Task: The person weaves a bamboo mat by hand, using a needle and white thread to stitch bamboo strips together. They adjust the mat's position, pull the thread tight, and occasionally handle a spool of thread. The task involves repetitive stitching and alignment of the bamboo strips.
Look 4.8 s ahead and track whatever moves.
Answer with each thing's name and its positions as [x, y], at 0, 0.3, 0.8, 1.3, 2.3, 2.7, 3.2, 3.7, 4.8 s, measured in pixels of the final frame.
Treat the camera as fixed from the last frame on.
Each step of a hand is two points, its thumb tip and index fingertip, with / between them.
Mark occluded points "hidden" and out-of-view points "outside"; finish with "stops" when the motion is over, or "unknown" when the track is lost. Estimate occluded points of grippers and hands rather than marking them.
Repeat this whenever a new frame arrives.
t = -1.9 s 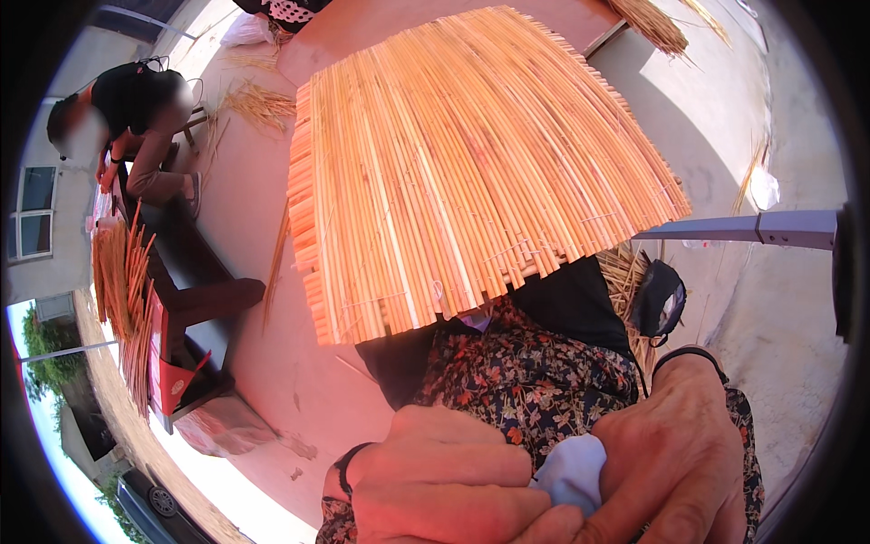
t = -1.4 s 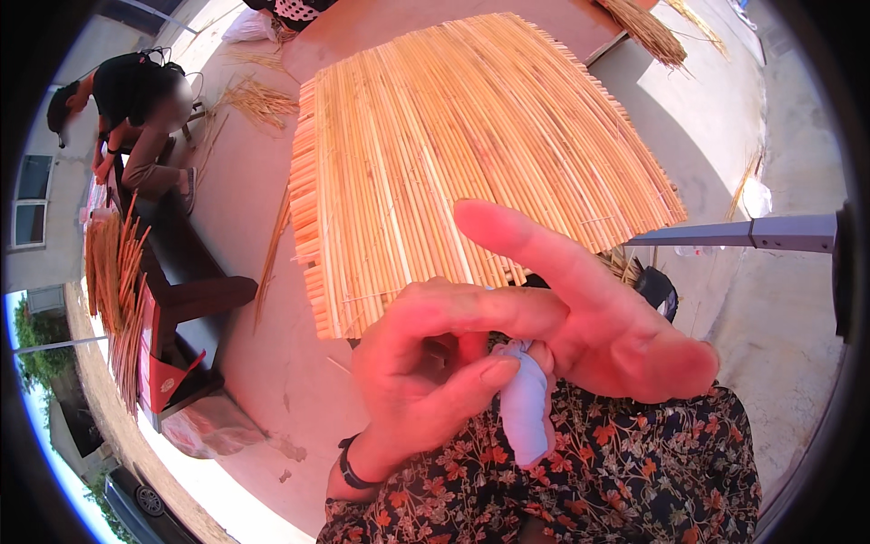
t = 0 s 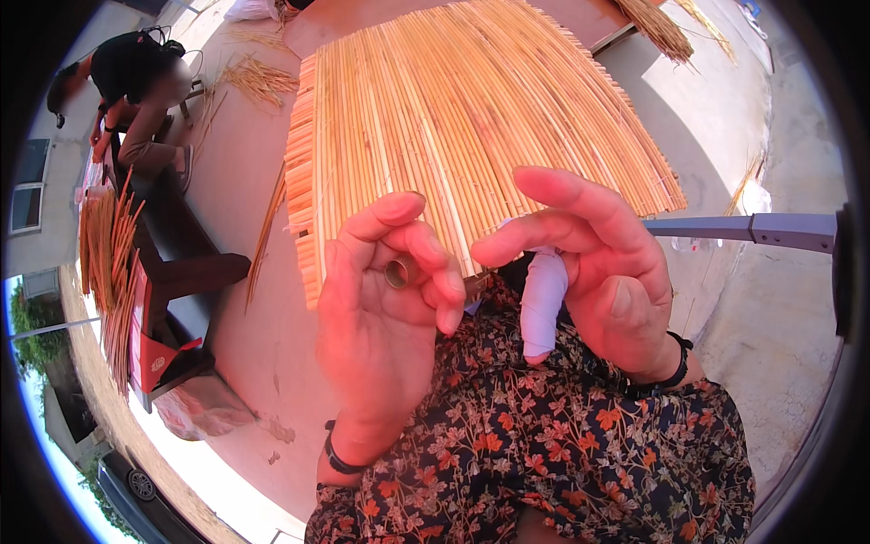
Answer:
brass ring thimble: [398, 273] [430, 267] [492, 283] [497, 272] [475, 298] [517, 331] [542, 354] [548, 369] hidden
left hand: [322, 247]/[415, 210] [302, 259]/[426, 175] [468, 295]/[475, 189] [498, 296]/[479, 234] [482, 320]/[483, 267] [513, 348]/[521, 303] [532, 370]/[554, 329] [544, 367]/[557, 327] [402, 333]/[381, 286]
right hand: [625, 296]/[510, 169] [515, 300]/[497, 224] [504, 285]/[498, 247] [525, 279]/[521, 246] [537, 326]/[492, 219] [553, 361]/[517, 251] [564, 380]/[538, 254] [562, 408]/[530, 269] [551, 287]/[519, 291]

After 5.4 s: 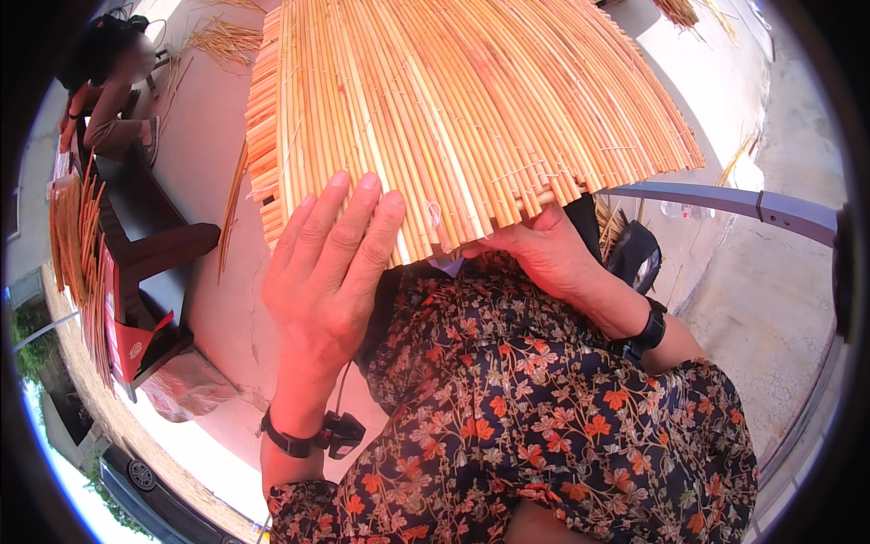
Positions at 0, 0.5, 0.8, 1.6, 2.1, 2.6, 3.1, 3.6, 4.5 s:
bamboo strip mat: [446, 106] [450, 113] [443, 122] [420, 130] [424, 137] [418, 137] [421, 134] [428, 114] [429, 115]
left hand: [371, 238]/[389, 199] [389, 243]/[400, 207] [419, 336]/[419, 312] [424, 247]/[391, 211] [425, 252]/[422, 248] [428, 252]/[417, 233] [424, 249]/[408, 227] [311, 301]/[249, 237] [434, 272]/[468, 229]
right hand: [480, 230]/[463, 226] [449, 238]/[446, 202] [469, 255]/[466, 233] [522, 190]/[483, 226] [523, 197]/[481, 226] [521, 190]/[481, 228] [528, 179]/[483, 212] [516, 198]/[480, 200] [534, 201]/[532, 184]

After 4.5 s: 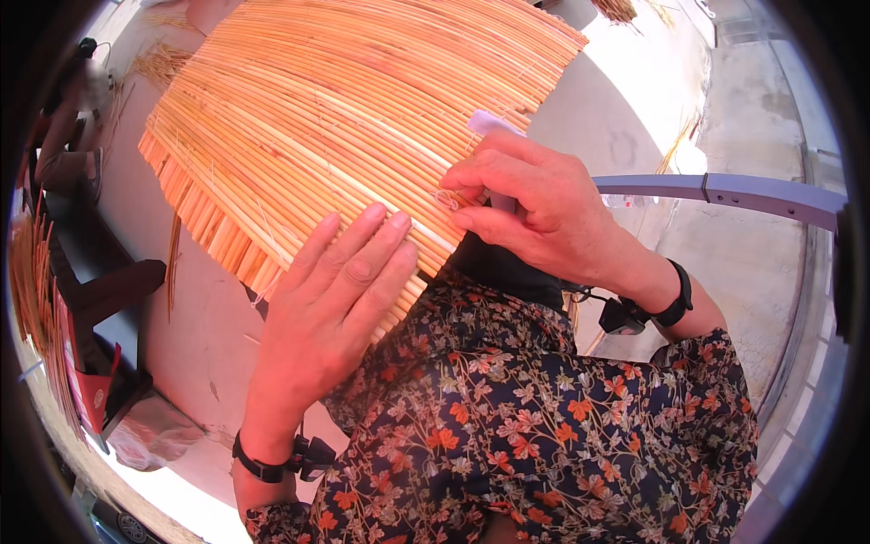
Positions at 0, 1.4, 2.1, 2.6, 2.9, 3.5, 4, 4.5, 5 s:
bamboo strip mat: [353, 136] [347, 101] [338, 98] [333, 102] [339, 103] [365, 90] [370, 84] [374, 76] [377, 75]
left hand: [375, 295]/[404, 248] [377, 298]/[410, 247] [377, 297]/[411, 246] [379, 295]/[410, 245] [373, 291]/[405, 243] [392, 322]/[400, 239] [390, 326]/[384, 239] [366, 323]/[370, 227] [388, 314]/[397, 227]
right hand: [469, 212]/[466, 194] [465, 222]/[468, 210] [453, 221]/[458, 200] [447, 226]/[449, 203] [449, 225]/[452, 205] [439, 226]/[421, 167] [440, 198]/[440, 186] [496, 188]/[491, 195] [458, 168]/[428, 156]

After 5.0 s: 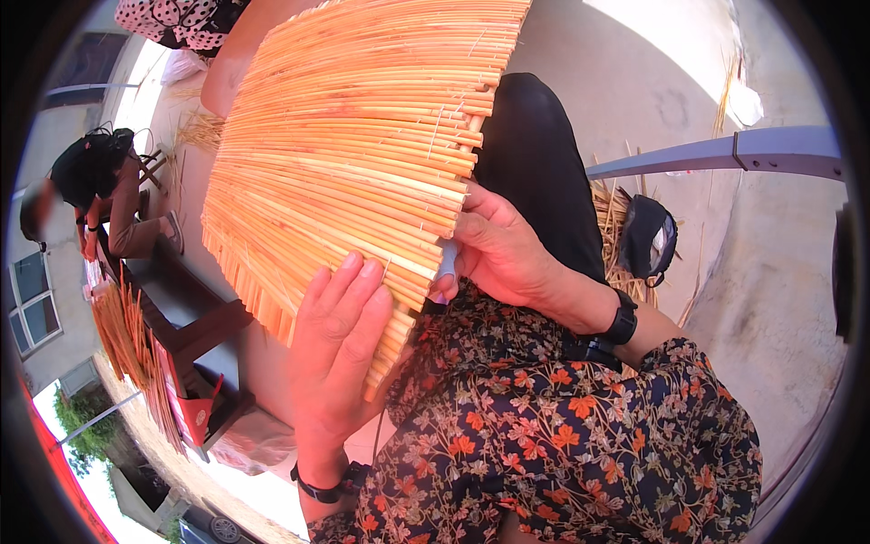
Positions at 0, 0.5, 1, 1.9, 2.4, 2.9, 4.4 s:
bamboo strip mat: [353, 160] [348, 166] [330, 180] [320, 193] [323, 180] [323, 184] [396, 55]
left hand: [404, 343]/[386, 286] [402, 339]/[383, 289] [380, 383]/[354, 362] [403, 256]/[414, 233] [418, 259]/[422, 246] [377, 346]/[376, 293] [322, 341]/[323, 321]
right hand: [449, 211]/[427, 204] [460, 219]/[454, 218] [426, 198]/[421, 202] [426, 197]/[426, 203] [426, 194]/[423, 199] [424, 191]/[420, 195] [433, 249]/[438, 253]

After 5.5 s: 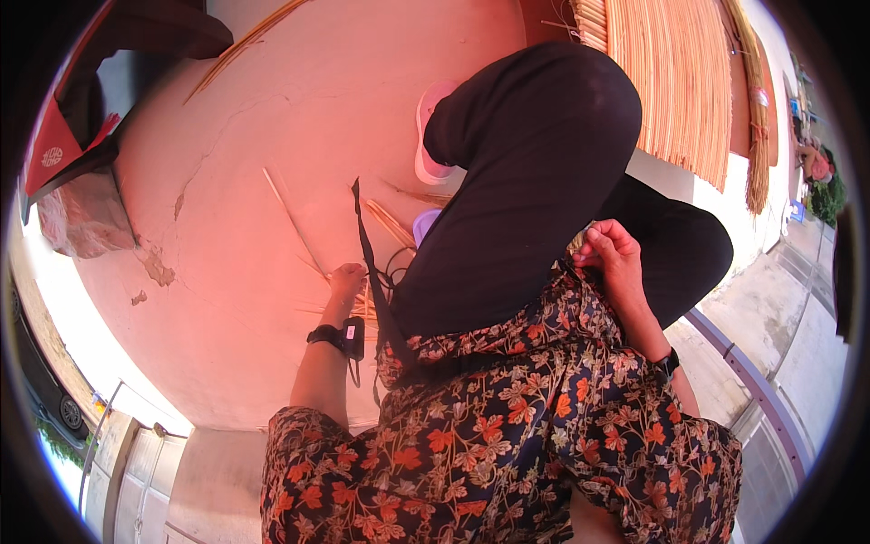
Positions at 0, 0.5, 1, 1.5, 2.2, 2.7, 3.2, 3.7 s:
left hand: [362, 269]/[363, 269] [306, 237]/[313, 239] [293, 54]/[304, 70] outside outside [476, 85]/[476, 76] [478, 260]/[479, 265] [452, 264]/[450, 269]
right hand: [591, 229]/[588, 237] [569, 268]/[563, 272] [600, 320]/[594, 313] [621, 292]/[615, 286] [696, 313]/[695, 305] [700, 258]/[701, 252] [677, 275]/[679, 270] [671, 298]/[677, 292]

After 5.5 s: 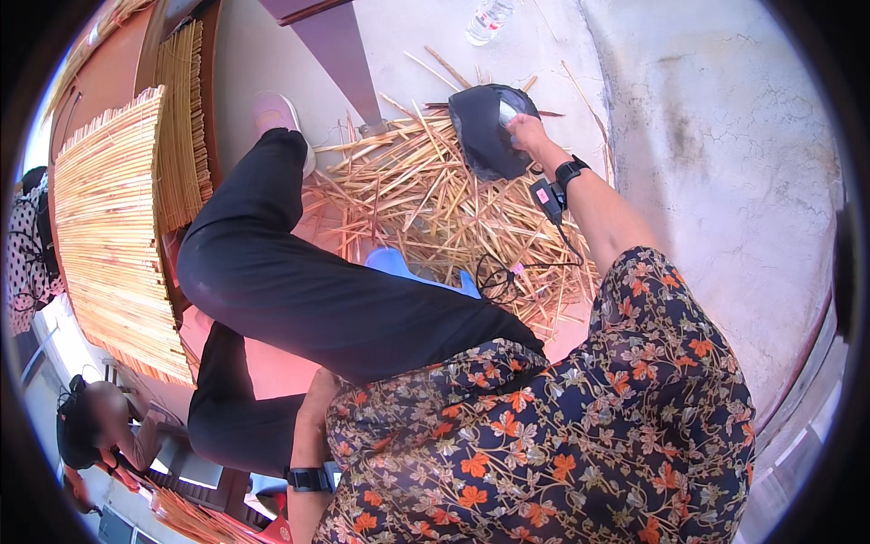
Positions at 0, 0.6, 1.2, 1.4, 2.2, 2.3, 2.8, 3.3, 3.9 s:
spool of white thread: [508, 114] [503, 107] [499, 111] [496, 111] [328, 283] [284, 366] [229, 380] [240, 375] [250, 374]
left hand: [348, 372]/[351, 358] [327, 377]/[329, 362] [321, 373]/[321, 356] [320, 372]/[320, 356] [232, 344]/[242, 327] [236, 360]/[248, 320] [201, 367]/[211, 330] [223, 367]/[231, 335] [230, 372]/[236, 339]
right hand: [507, 125]/[506, 126] [503, 126]/[504, 126] [493, 134]/[492, 134] [489, 130]/[489, 132] [394, 321]/[393, 324] [357, 384]/[359, 381] [335, 355]/[336, 358] [302, 361]/[280, 364] [295, 315]/[296, 314]

